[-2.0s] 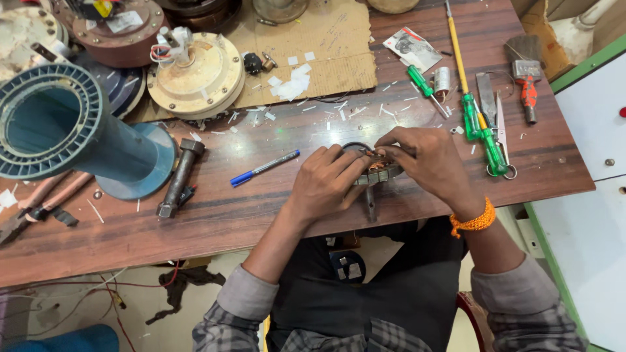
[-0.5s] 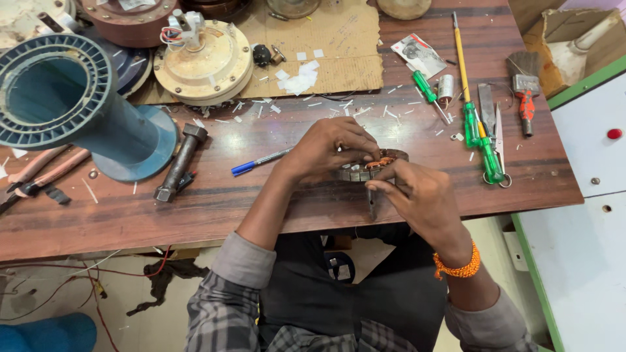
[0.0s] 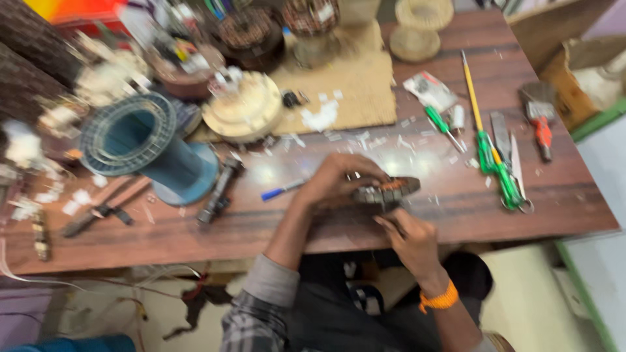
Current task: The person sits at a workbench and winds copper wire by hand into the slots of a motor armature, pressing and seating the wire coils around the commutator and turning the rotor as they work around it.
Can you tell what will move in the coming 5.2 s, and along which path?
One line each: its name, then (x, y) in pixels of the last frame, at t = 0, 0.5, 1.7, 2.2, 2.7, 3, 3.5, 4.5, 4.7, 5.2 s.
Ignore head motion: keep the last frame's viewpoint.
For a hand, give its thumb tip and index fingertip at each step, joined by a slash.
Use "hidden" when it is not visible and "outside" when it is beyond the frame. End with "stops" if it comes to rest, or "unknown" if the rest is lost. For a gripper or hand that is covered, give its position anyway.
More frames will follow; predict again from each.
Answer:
motor armature with copper windings: (385, 190) (379, 191) (376, 205) (382, 204) (389, 204) (389, 204) (390, 202) (388, 206) (381, 202) (385, 198)
thin dark winding tool with copper wire: (395, 226) (393, 223) (405, 245) (420, 251) (436, 214) (428, 202) (436, 215) (417, 176) (417, 203) (401, 245)
left hand: (375, 188)/(383, 176) (381, 211)/(396, 182) (363, 226)/(372, 194) (370, 222)/(378, 197) (383, 223)/(386, 193) (385, 226)/(387, 196) (389, 230)/(387, 197) (393, 196)/(392, 175) (381, 199)/(386, 190) (375, 194)/(382, 188)
right hand: (378, 219)/(388, 219) (380, 215)/(386, 212) (387, 234)/(393, 233) (401, 243)/(402, 243) (413, 208)/(413, 204) (405, 199)/(407, 193) (413, 214)/(417, 209) (396, 168)/(407, 167) (393, 197)/(402, 194) (386, 232)/(387, 228)

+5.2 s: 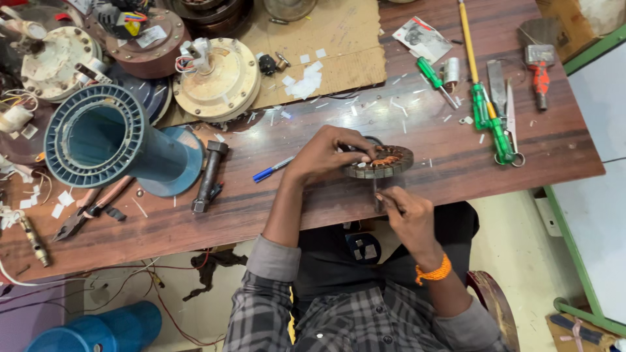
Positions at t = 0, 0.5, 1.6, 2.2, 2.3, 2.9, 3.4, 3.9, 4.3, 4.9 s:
thin dark winding tool with copper wire: (396, 205) (435, 203) (400, 131) (403, 195) (402, 197) (427, 194) (414, 171) (414, 158) (403, 139) (395, 179)
left hand: (368, 160)/(375, 153) (369, 180)/(370, 159) (388, 156)/(365, 112) (371, 162)/(376, 151) (373, 160)/(375, 150) (365, 181)/(375, 162) (364, 182)/(373, 161) (370, 183)/(373, 159) (368, 147)/(354, 120) (368, 162)/(374, 156)
right hand: (382, 194)/(382, 191) (410, 195)/(411, 190) (382, 133)/(385, 126) (382, 189)/(387, 184) (383, 191)/(387, 187) (403, 186)/(403, 178) (391, 169)/(391, 160) (392, 156)/(391, 150) (382, 143)/(385, 135) (374, 180)/(381, 173)

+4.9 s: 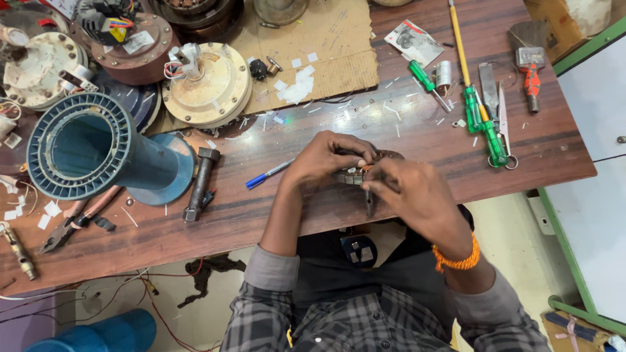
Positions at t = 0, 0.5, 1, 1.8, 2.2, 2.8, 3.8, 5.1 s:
thin dark winding tool with copper wire: (389, 183) (388, 210) (434, 204) (403, 138) (407, 147) (382, 203) (413, 188) (403, 159)
left hand: (362, 165)/(368, 160) (366, 174)/(372, 157) (365, 182)/(368, 159) (380, 175)/(368, 159) (378, 157)/(382, 148) (364, 161)/(371, 152) (358, 185)/(361, 159) (371, 160)/(375, 152)
right hand: (368, 185)/(375, 177) (372, 203)/(373, 201) (410, 196)/(412, 190) (382, 137)/(384, 131) (384, 145)/(389, 140) (367, 195)/(369, 192) (390, 179)/(393, 172) (379, 159)/(387, 153)

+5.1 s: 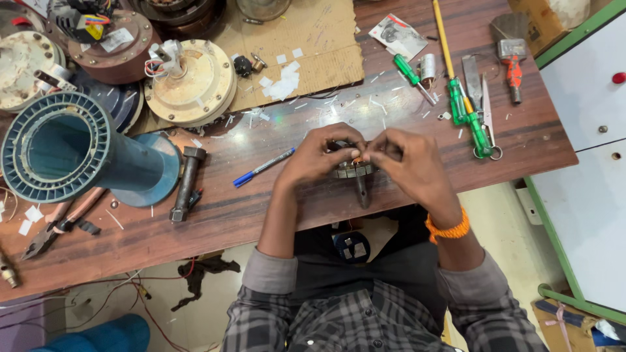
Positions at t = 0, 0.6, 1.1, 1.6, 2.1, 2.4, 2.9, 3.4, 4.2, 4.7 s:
thin dark winding tool with copper wire: (390, 154) (388, 200) (419, 195) (396, 153) (388, 138) (392, 156) (410, 176) (384, 200) (398, 207) (401, 175)
left hand: (359, 155)/(363, 147) (357, 186)/(356, 149) (347, 179)/(356, 160) (350, 178)/(359, 159) (369, 155)/(366, 129) (352, 159)/(360, 151) (352, 157)/(359, 145) (354, 159)/(361, 149) (355, 182)/(360, 155) (353, 178)/(353, 155)
right hand: (367, 154)/(375, 148) (371, 192)/(372, 189) (394, 188)/(394, 183) (375, 146)/(376, 140) (368, 137)/(376, 129) (367, 155)/(374, 150) (388, 171)/(392, 163) (366, 187)/(364, 181) (382, 202)/(380, 191) (379, 168)/(381, 162)

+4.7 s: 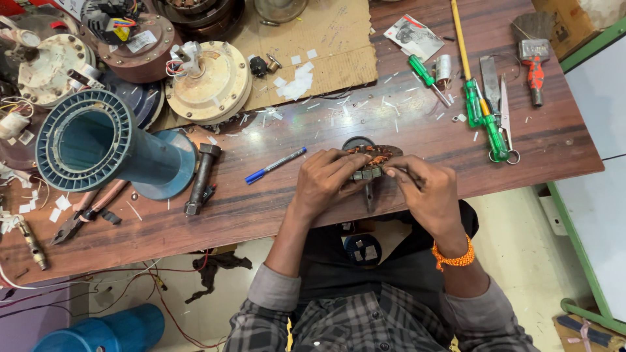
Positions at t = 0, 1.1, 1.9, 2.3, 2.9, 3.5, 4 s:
thin dark winding tool with copper wire: (413, 177) (396, 140) (407, 148) (392, 196) (415, 199) (411, 164) (405, 142)
left hand: (364, 179)/(365, 156) (376, 151)/(368, 125) (384, 156)/(390, 147) (364, 163)/(373, 150) (372, 178)/(372, 154) (362, 178)/(365, 154) (378, 157)/(365, 129)
right hand: (390, 170)/(393, 164) (378, 140)/(383, 131) (387, 147)/(392, 142) (369, 192)/(377, 189) (395, 190)/(398, 187) (389, 155)/(393, 150) (380, 139)/(389, 133)

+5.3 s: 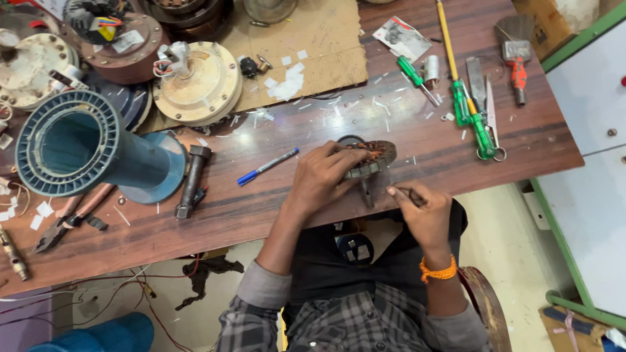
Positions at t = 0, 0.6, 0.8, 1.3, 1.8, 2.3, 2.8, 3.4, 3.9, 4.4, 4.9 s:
thin dark winding tool with copper wire: (414, 197) (400, 166) (415, 178) (411, 170) (387, 137) (385, 171) (376, 203) (416, 195) (398, 151) (392, 139) (385, 185)
left hand: (359, 178)/(367, 151) (353, 177)/(356, 152) (356, 178)/(358, 152) (360, 179)/(361, 153) (365, 151)/(357, 142) (356, 158)/(361, 150) (354, 159)/(360, 148) (358, 175)/(357, 152) (362, 177)/(361, 153) (372, 149)/(367, 122) (355, 160)/(363, 150)
right hand: (391, 189)/(395, 188) (375, 160)/(376, 155) (390, 179)/(388, 173) (388, 165)/(388, 162) (365, 140)/(368, 134) (361, 174)/(371, 166) (363, 194)/(365, 191) (396, 181)/(396, 175) (381, 142)/(383, 137) (370, 133)/(381, 128) (362, 182)/(368, 176)

